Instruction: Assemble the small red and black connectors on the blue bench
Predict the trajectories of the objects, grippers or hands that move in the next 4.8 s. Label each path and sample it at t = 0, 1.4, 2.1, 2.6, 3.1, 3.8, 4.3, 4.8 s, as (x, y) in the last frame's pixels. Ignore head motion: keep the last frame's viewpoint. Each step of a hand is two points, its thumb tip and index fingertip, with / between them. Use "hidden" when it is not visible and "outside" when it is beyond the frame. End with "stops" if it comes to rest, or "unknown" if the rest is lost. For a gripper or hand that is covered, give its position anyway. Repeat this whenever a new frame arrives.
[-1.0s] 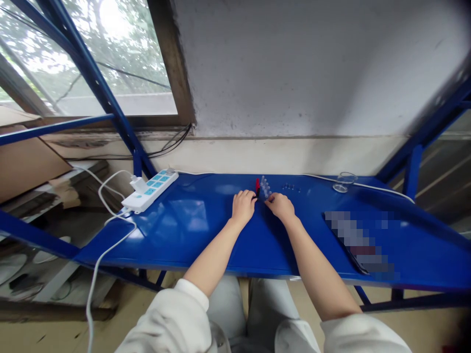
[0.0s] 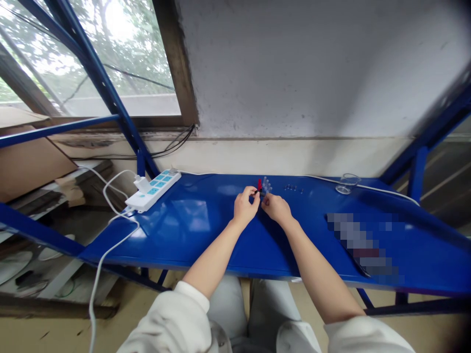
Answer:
black connector sleeve: (256, 192) (250, 190) (247, 193) (247, 193) (229, 190) (221, 191) stops
left hand: (257, 195)/(258, 191) (255, 192)/(253, 190) (251, 190)/(251, 190) (253, 191)/(253, 192) (233, 193)/(231, 196) (222, 196)/(220, 196) (260, 199)/(261, 186) (255, 197)/(255, 194)
right hand: (264, 203)/(265, 203) (260, 199)/(260, 199) (257, 199)/(256, 197) (256, 199)/(257, 198) (258, 198)/(258, 196) (269, 201)/(269, 202) (268, 199)/(271, 197) (269, 198)/(270, 197)

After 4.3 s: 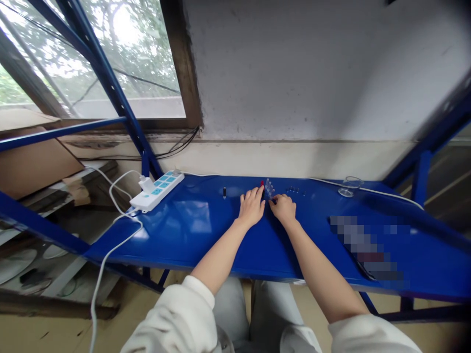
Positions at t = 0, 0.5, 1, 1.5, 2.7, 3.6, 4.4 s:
black connector sleeve: hidden (257, 197) (258, 194) (258, 195) (255, 200) (233, 192) (229, 192)
left hand: (263, 201)/(264, 188) (257, 198)/(258, 196) (255, 197)/(255, 194) (256, 196)/(257, 193) (259, 200)/(260, 199) (234, 188)/(233, 187) (228, 189)/(229, 189)
right hand: (271, 201)/(273, 199) (272, 199)/(272, 199) (266, 203)/(267, 205) (267, 204)/(267, 206) (266, 203)/(264, 204) (262, 199)/(261, 196) (264, 199)/(263, 196)

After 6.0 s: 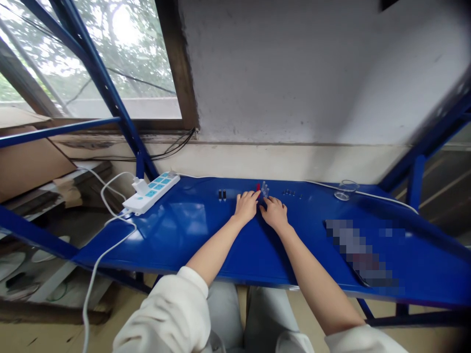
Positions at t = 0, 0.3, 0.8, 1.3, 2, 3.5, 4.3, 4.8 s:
red connector sleeve: (257, 195) (256, 196) (249, 194) (249, 197) (246, 196) (243, 182) (231, 195) (231, 195)
clear plastic tube: hidden hidden hidden (258, 195) (256, 197) (238, 180) hidden hidden
left hand: (256, 201)/(261, 192) (254, 198)/(255, 198) (245, 196)/(244, 197) (244, 198)/(243, 198) (241, 196)/(241, 194) (242, 180)/(242, 179) (231, 191)/(230, 192) (230, 191)/(229, 192)
right hand: (262, 206)/(263, 198) (260, 205)/(262, 198) (259, 204)/(263, 197) (256, 204)/(255, 200) (263, 197)/(261, 197) (258, 206)/(257, 190) (258, 206)/(255, 193) (258, 206)/(255, 193)

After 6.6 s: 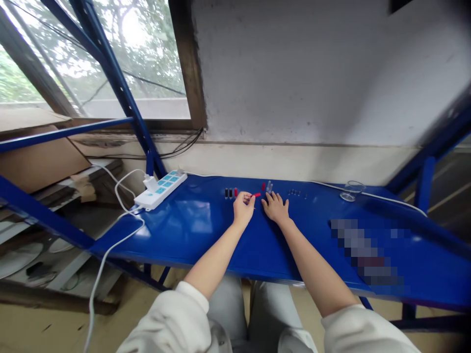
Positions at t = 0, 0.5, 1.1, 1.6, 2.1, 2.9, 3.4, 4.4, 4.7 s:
red connector sleeve: (257, 195) (255, 194) (253, 193) (254, 194) (262, 195) (265, 192) (243, 192) stops
left hand: (254, 197)/(252, 197) (253, 196)/(250, 196) (250, 195)/(249, 195) (249, 195)/(249, 193) (258, 198)/(258, 192) (261, 188)/(261, 188) (243, 188)/(242, 188) (243, 176)/(245, 173) (254, 198)/(256, 196)
right hand: (264, 200)/(267, 193) (265, 201)/(264, 196) (272, 193)/(271, 194) (271, 192)/(271, 195) (270, 192)/(270, 194) (270, 201)/(266, 192) (267, 203)/(264, 194) (269, 202)/(264, 198) (273, 196)/(272, 190)

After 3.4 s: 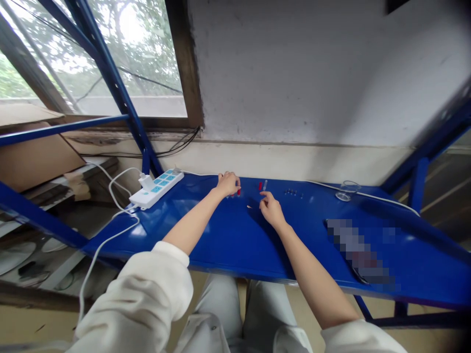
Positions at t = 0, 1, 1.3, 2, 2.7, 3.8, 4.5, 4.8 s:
red connector sleeve: (261, 186) (261, 186) (261, 186) (257, 187) (253, 199) stops
clear plastic tube: (266, 184) (266, 184) (266, 184) hidden hidden (260, 198) hidden hidden
left hand: (240, 187)/(239, 188) (239, 175)/(241, 172) (249, 197)/(252, 195) (250, 201)/(254, 198) (252, 202)/(254, 198) (251, 199)/(249, 197) (252, 201)/(250, 198) (250, 198)/(248, 193)
right hand: (263, 203)/(260, 194) (265, 201)/(260, 197) (269, 196)/(268, 189) (255, 188)/(256, 189) (261, 200)/(256, 198) (261, 200)/(258, 197) (258, 202)/(256, 191) (257, 200)/(256, 198)

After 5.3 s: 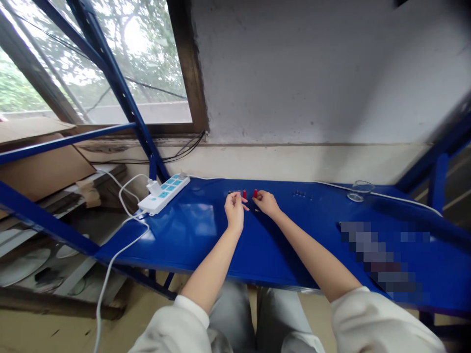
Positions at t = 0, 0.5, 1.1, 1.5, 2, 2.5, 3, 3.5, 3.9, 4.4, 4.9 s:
red connector sleeve: (255, 193) (251, 195) (252, 194) (252, 194) (252, 194) (255, 193) (258, 201) (264, 202) (264, 202) (253, 197) (256, 203)
left hand: (239, 193)/(240, 194) (241, 194)/(244, 197) (257, 203)/(256, 212) (255, 202)/(254, 210) (239, 194)/(243, 199) (241, 193)/(245, 200) (257, 201)/(258, 197) (261, 202)/(260, 198) (260, 201)/(259, 202) (248, 193)/(250, 198) (255, 196)/(255, 198)
right hand: (255, 199)/(256, 200) (251, 201)/(252, 201) (305, 206)/(321, 198) (316, 197)/(331, 189) (255, 202)/(256, 199) (254, 198)/(254, 198) (263, 203)/(259, 202) (271, 195)/(269, 211) (272, 195)/(271, 210) (276, 193)/(274, 209) (258, 203)/(258, 204)

